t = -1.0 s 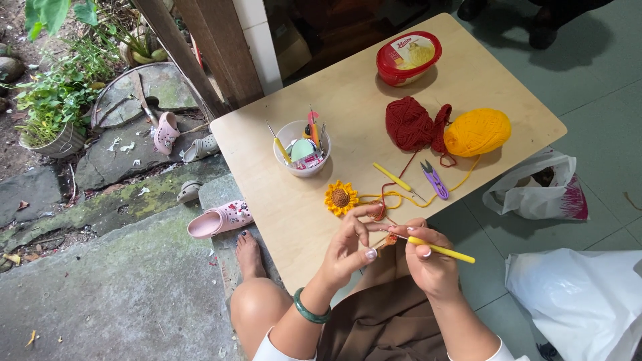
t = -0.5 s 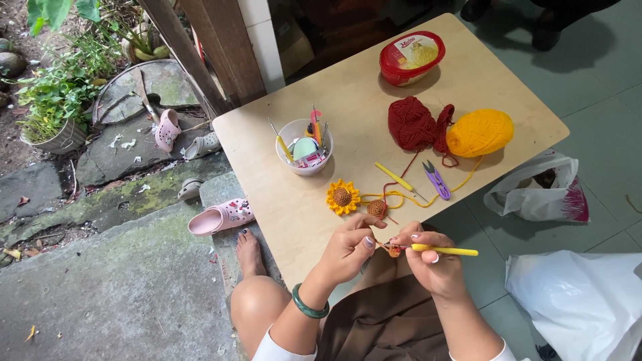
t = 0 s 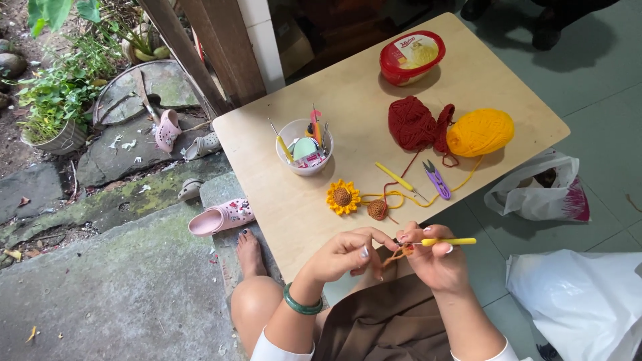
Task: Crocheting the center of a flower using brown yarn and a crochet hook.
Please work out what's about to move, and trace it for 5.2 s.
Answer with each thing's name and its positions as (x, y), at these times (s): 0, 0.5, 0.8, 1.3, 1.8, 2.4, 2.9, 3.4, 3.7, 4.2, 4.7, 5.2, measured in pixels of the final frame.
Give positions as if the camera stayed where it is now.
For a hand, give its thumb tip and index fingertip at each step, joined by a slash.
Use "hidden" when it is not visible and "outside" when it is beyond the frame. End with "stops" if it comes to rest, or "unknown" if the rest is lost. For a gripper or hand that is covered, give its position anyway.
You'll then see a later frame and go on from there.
yellow-handled crochet hook: (443, 242) (440, 244) (439, 244) (440, 251) (431, 260) (429, 253) (428, 255) (407, 268) (393, 264) (385, 262) (383, 264) (385, 258)
small brown crochet piece: (405, 251) (393, 249) (395, 252) (387, 244) (385, 232) (385, 230) (385, 230) (383, 229) (375, 225) (371, 226) stops
left hand: (370, 247)/(361, 266) (389, 255)/(391, 247) (382, 246)/(383, 228) (380, 245)/(390, 226) (385, 239)/(387, 218) (384, 238)/(386, 215) (384, 237)/(386, 215) (378, 229)/(382, 220) (369, 220)/(369, 216) stops
right hand: (445, 248)/(430, 234) (433, 254)/(417, 237) (436, 254)/(421, 239) (420, 259)/(401, 243) (406, 253)/(394, 242) (407, 245)/(397, 232) (404, 245)/(394, 232) (382, 250)/(391, 248) (376, 249)/(378, 244) (380, 234)/(376, 223) (376, 233)/(371, 226) (375, 225)/(374, 223)

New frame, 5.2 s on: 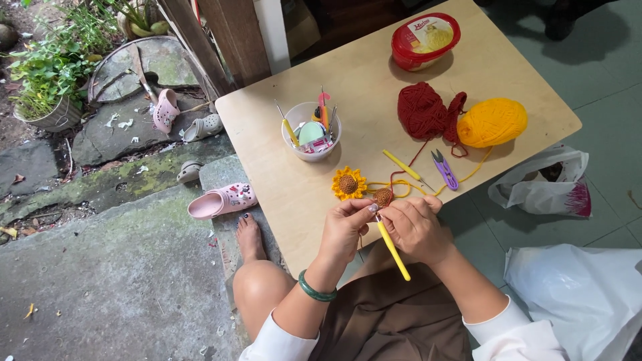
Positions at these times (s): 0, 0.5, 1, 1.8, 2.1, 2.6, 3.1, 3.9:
yellow-handled crochet hook: (392, 248) (395, 248) (388, 241) (412, 199) (406, 186) (411, 192) (388, 179) hidden
small brown crochet piece: (377, 215) (377, 216) (376, 213) (382, 211) (379, 211) (376, 208) (359, 200) (367, 205)
left hand: (375, 207)/(372, 202) (376, 207)/(373, 202) (374, 207)/(373, 201) (379, 211)/(376, 207) (374, 207)/(378, 210) (370, 205)/(372, 208) (356, 199)/(354, 203) (367, 213)/(362, 202)
right hand: (383, 214)/(383, 211) (386, 215)/(385, 214) (382, 214)/(383, 213) (389, 210)/(387, 207) (387, 209)/(386, 210) (391, 205)/(391, 209) (396, 192)/(400, 178) (378, 212)/(364, 204)

